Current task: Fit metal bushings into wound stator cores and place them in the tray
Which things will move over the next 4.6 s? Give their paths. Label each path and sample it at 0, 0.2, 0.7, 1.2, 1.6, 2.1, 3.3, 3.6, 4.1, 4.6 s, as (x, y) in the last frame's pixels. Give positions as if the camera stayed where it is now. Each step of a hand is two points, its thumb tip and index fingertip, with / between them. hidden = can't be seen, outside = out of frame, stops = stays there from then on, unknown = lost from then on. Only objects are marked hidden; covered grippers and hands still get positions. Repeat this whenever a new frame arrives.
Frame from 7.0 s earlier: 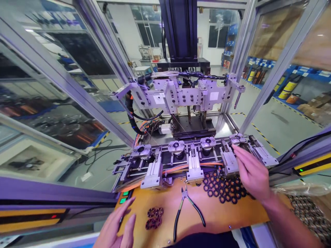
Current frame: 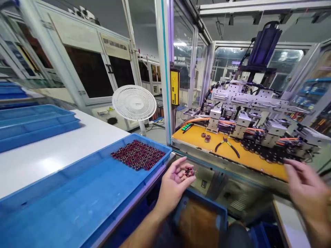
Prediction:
red-wound stator core: (189, 172) (195, 223) (202, 232) (210, 213) (216, 217) (213, 222) outside (214, 244) outside outside
left hand: (194, 176)/(186, 159) (195, 229)/(191, 198) (202, 237)/(194, 200) (212, 220)/(204, 187) (215, 227)/(212, 190) (215, 242)/(217, 212) outside/(219, 243) outside/(219, 239) outside/(216, 245) outside/(217, 242)
right hand: (290, 168)/(288, 160) (228, 244)/(220, 227) outside (214, 215)/(215, 227) (218, 218)/(222, 225) (216, 222)/(222, 230) (213, 228)/(221, 238) (220, 233)/(225, 244) (217, 243)/outside outside

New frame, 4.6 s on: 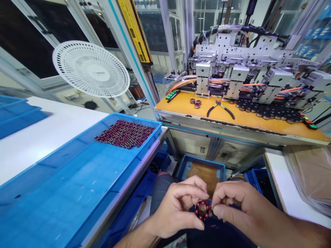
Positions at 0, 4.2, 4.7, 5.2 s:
red-wound stator core: (203, 210) hidden hidden (182, 185)

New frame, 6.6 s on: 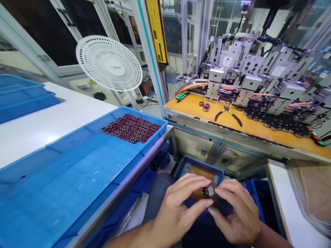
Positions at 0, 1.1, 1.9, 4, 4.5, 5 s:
red-wound stator core: (208, 192) (198, 191) (186, 176) (192, 187) stops
green and black cutting pliers: (228, 114) (228, 114) (232, 126) (218, 208) (214, 215) hidden
left hand: (213, 202)/(215, 185) (199, 200)/(205, 195) (185, 184)/(190, 179) (188, 197)/(181, 192) (187, 199)/(181, 186) (188, 200)/(181, 183)
right hand: (215, 203)/(216, 195) (211, 191)/(216, 209) (236, 138)/(235, 123) (224, 238)/(211, 201) (209, 203)/(202, 231) unknown

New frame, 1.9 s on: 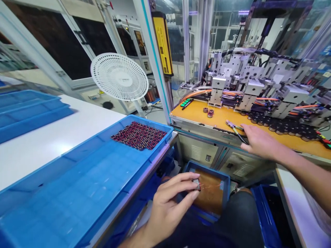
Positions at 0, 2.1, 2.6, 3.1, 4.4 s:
red-wound stator core: (196, 185) (203, 196) (203, 196) (202, 197) (192, 189)
green and black cutting pliers: (237, 131) (229, 217) (225, 224) hidden (241, 120)
left hand: (195, 192)/(201, 188) (199, 206)/(192, 201) (198, 208)/(192, 194) (199, 209)/(192, 192) (188, 189)/(193, 178)
right hand: (242, 144)/(241, 128) outside/(221, 209) (219, 212)/(213, 242) unknown

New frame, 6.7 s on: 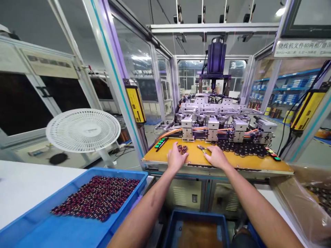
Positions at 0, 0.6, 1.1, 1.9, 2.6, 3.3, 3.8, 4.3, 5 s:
red-wound stator core: (183, 152) (172, 208) outside outside outside outside outside outside outside
left hand: (188, 153)/(180, 142) (177, 211)/(163, 188) outside/(157, 223) outside/(166, 237) outside/(188, 247) outside outside outside outside
right hand: (204, 153)/(207, 151) (200, 177)/(198, 164) outside outside outside outside outside outside outside

